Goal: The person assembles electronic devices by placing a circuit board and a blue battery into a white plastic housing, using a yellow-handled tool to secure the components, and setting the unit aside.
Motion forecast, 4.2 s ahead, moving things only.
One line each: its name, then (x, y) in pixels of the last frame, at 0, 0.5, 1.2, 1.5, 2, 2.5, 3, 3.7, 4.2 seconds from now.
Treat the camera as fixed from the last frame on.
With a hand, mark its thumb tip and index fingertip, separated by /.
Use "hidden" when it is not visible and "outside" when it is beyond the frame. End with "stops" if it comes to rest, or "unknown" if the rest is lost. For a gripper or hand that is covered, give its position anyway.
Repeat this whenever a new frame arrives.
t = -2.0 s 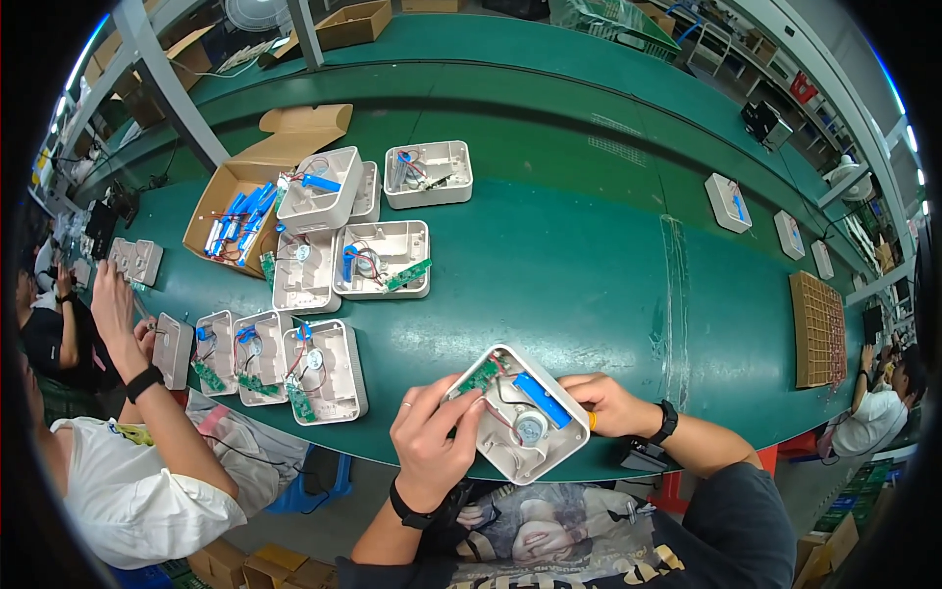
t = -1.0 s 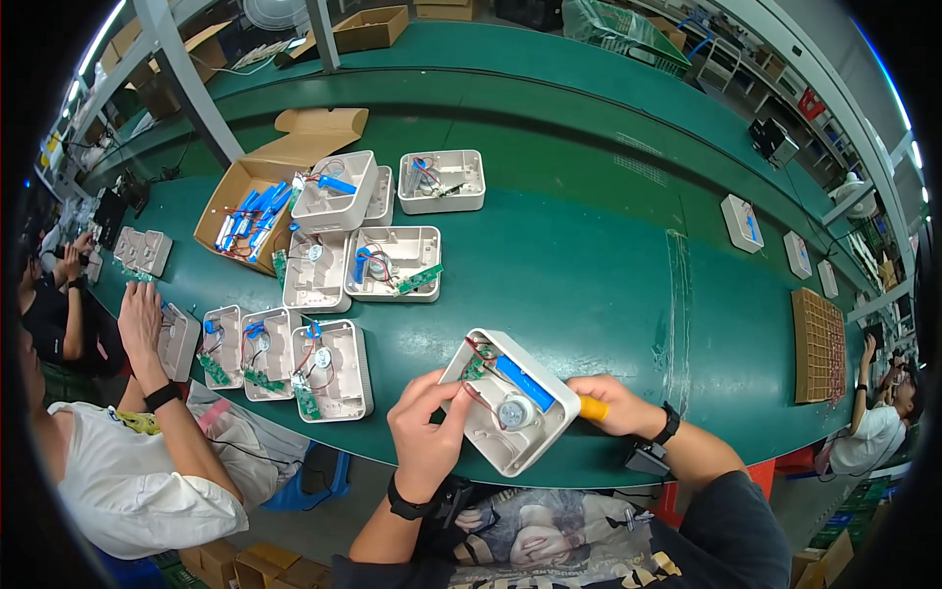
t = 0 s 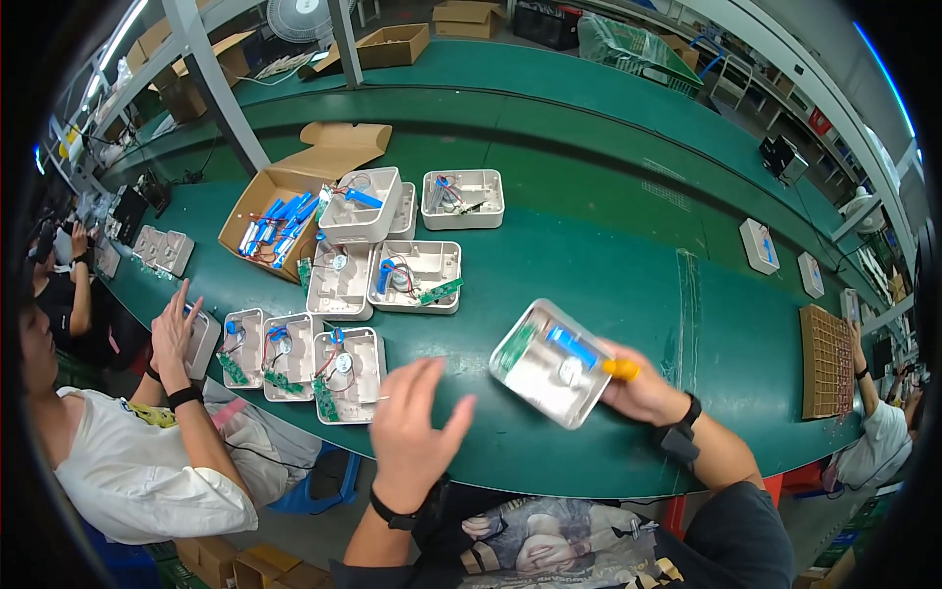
white plastic housing: (552, 362) (650, 202) (693, 217) stops
white plastic housing: (415, 275) (415, 275) (519, 403) (515, 409) (518, 415) (518, 405) (541, 420) (545, 431) (544, 432)
blue battery: (384, 277) (384, 277) (546, 375) (553, 374) (562, 331) stops
green circuit board: (440, 292) (440, 292) (493, 408) (489, 395) (501, 387) (513, 382) (533, 384) (520, 398) (527, 388)
left hand: (460, 401)/(438, 365) (482, 353)/(464, 307) (489, 431)/(480, 405) (479, 408)/(470, 388) (488, 390)/(478, 372) (489, 426)/(468, 386) (503, 420)/(505, 376) (512, 422)/(518, 381) (511, 423)/(519, 384)
right hand: (596, 357)/(567, 341) (669, 212)/(658, 203) (544, 384)/(527, 356) (546, 392)/(524, 370) (531, 388)/(519, 379) (557, 382)/(546, 372) (571, 393)/(564, 383) (557, 402)/(557, 393) (563, 397)/(565, 388)

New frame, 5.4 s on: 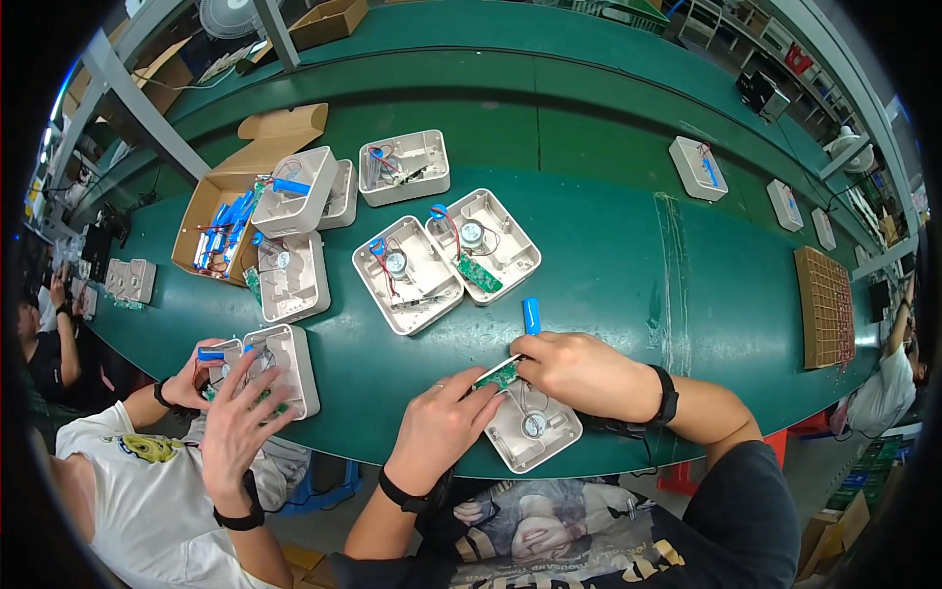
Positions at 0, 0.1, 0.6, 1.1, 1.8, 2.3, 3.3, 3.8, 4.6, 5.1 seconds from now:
white plastic housing: (528, 421) (528, 421) (523, 407) (517, 403) (510, 397) (520, 396) (506, 393) (503, 392) (663, 190) (652, 153)
white plastic housing: (483, 244) (483, 244) (483, 244) (483, 244) (483, 244) (483, 244) (483, 244) (483, 244) (483, 244) (580, 307)
blue battery: (531, 315) (531, 315) (531, 315) (531, 315) (531, 315) (524, 317) (521, 370) (515, 367) (682, 190) (668, 157)
green circuit board: (500, 377) (501, 377) (491, 374) (489, 374) (485, 373) (483, 369) (489, 370) (489, 368) hidden hidden
blue battery: (439, 212) (439, 212) (439, 212) (439, 212) (439, 212) (439, 212) (439, 212) (439, 212) (439, 212) (583, 258)
green circuit board: (478, 274) (478, 274) (478, 274) (478, 274) (478, 274) (478, 274) (478, 274) (478, 274) (478, 274) (551, 313)
right hand: (541, 382)/(540, 374) (542, 381)/(541, 374) (551, 370)/(537, 357) (541, 412)/(526, 390) (547, 415)/(533, 389) (546, 353)/(528, 335) (540, 390)/(526, 365) (542, 378)/(519, 357) (687, 199)/(682, 206) (658, 173)/(659, 163)

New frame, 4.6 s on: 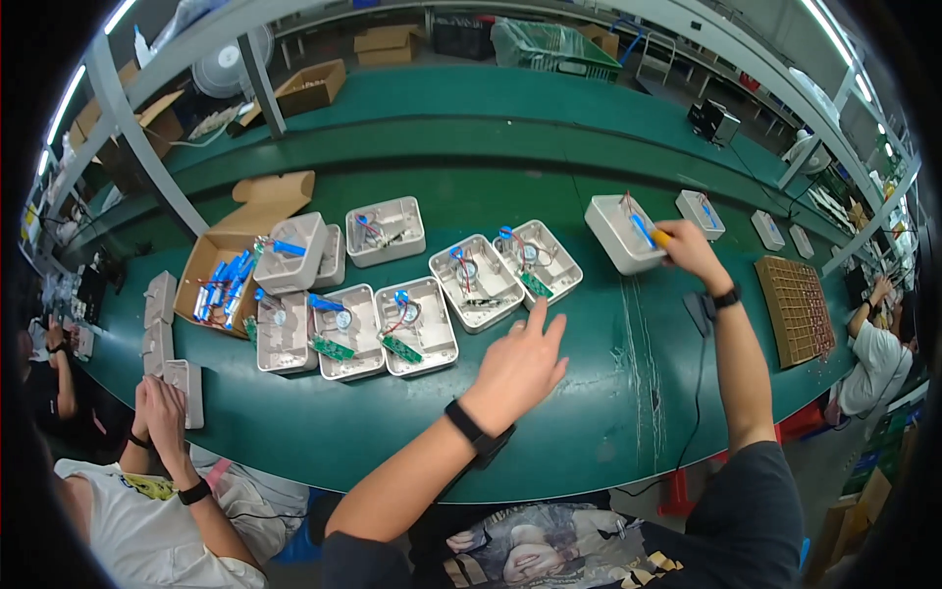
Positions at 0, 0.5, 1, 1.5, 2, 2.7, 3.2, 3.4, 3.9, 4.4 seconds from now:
white plastic housing: (624, 233) (613, 199) (615, 211) stops
white plastic housing: (537, 264) (557, 350) (499, 408) (498, 407) (498, 407) (514, 427) (520, 443) (521, 444) (519, 444) (508, 436)
blue battery: (642, 230) (628, 200) (628, 212) stops
blue battery: (505, 234) (558, 304) (524, 390) (534, 356) hidden hidden hidden hidden hidden (515, 380)
green circuit board: (536, 286) (531, 359) (473, 390) (490, 379) (489, 382) (505, 363) (486, 410) (486, 408) (487, 408) (471, 407)
left hand: (554, 362)/(548, 324) (518, 410)/(520, 385) (459, 417)/(459, 404) (474, 394)/(467, 387) (464, 419)/(445, 392) (473, 438)/(463, 402) (484, 434)/(476, 405) (486, 435)/(484, 424) (484, 432)/(483, 422) (470, 436)/(467, 429)
right hand: (651, 237)/(647, 244) (623, 217)/(624, 207) (527, 401)/(505, 380) (534, 366)/(519, 349) (527, 386)/(515, 379) (539, 379)/(533, 367) (527, 409)/(515, 400) (526, 410)/(518, 403) (526, 404)/(525, 400) (538, 396)/(524, 384)

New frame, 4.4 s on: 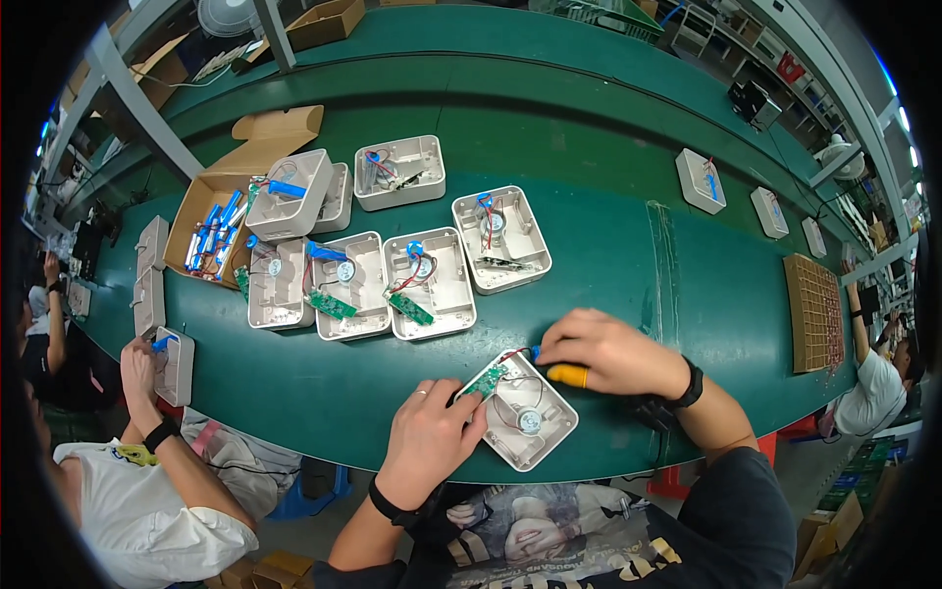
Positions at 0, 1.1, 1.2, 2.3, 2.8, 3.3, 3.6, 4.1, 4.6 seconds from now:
blue battery: (536, 352) (553, 348) (553, 348) (545, 387) (524, 386) (525, 388) (522, 391) (527, 396) (528, 387)
right hand: (559, 372)/(546, 358) (538, 412)/(520, 402) (542, 415)/(523, 404) (557, 405)/(534, 371) (540, 406)/(528, 377) (530, 397)/(519, 373) (547, 393)/(527, 374) (550, 434)/(532, 388) (549, 466)/(542, 391)

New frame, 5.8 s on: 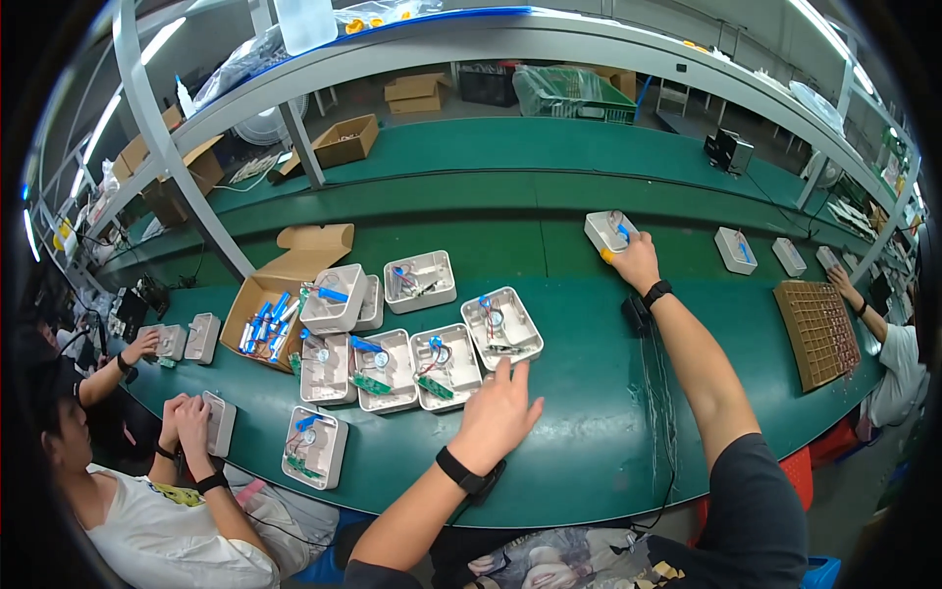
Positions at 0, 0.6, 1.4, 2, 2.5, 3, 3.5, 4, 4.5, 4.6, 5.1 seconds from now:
white plastic housing: (611, 234) (595, 254) stops
white plastic housing: (502, 327) (500, 435) (488, 449) (493, 456) (498, 454) (521, 467) (521, 477) (521, 477) (519, 476) (517, 471) (512, 467)
blue battery: (624, 233) (605, 253) stops
blue battery: (484, 302) (517, 412) (516, 400) (519, 393) (522, 386) (522, 386) (522, 386) (522, 386) (522, 386) (518, 414) (529, 400)
green circuit board: (505, 349) (472, 447) (467, 434) (483, 429) (493, 434) (502, 447) (498, 452) (495, 452) stops
left hand: (534, 402)/(517, 367) (488, 462)/(467, 448) (461, 444)/(458, 428) (472, 433)/(470, 415) (470, 471)/(453, 442) (487, 472)/(482, 438) (493, 471)/(489, 448) (492, 469)/(489, 460) (493, 467)/(487, 461) (491, 470)/(485, 464) (486, 471)/(482, 465)
right hand: (601, 253)/(624, 232) (534, 432)/(517, 402) (518, 411)/(501, 396) (510, 436)/(495, 426) (528, 429)/(519, 419) (538, 437)/(524, 427) (535, 449)/(523, 436) (534, 454)/(526, 443) (537, 440)/(523, 434) (543, 426)/(528, 416) (535, 487)/(517, 463)

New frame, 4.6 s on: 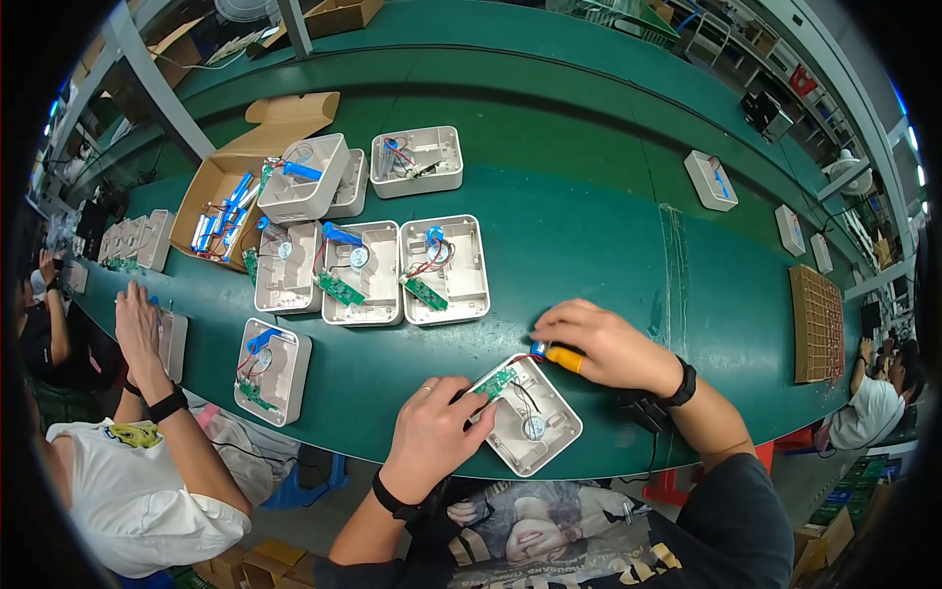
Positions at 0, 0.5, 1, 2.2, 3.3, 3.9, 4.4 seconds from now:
white plastic housing: (524, 417) (520, 411) (520, 412) hidden (528, 410) (632, 155) (655, 160)
white plastic housing: (445, 269) (445, 269) (445, 269) (445, 269) (445, 269) (460, 345) (437, 376)
blue battery: (539, 349) (542, 325) (542, 325) (537, 391) (544, 393) (649, 160) (670, 166)
green circuit board: (425, 294) (425, 294) (425, 294) (425, 294) (425, 294) (427, 351) (414, 353)
right hand: (557, 361)/(540, 346) (536, 431)/(521, 401) (547, 431)/(523, 403) (539, 409)/(528, 380) (565, 399)/(551, 376) (653, 168)/(650, 166) (509, 351)/(499, 325)

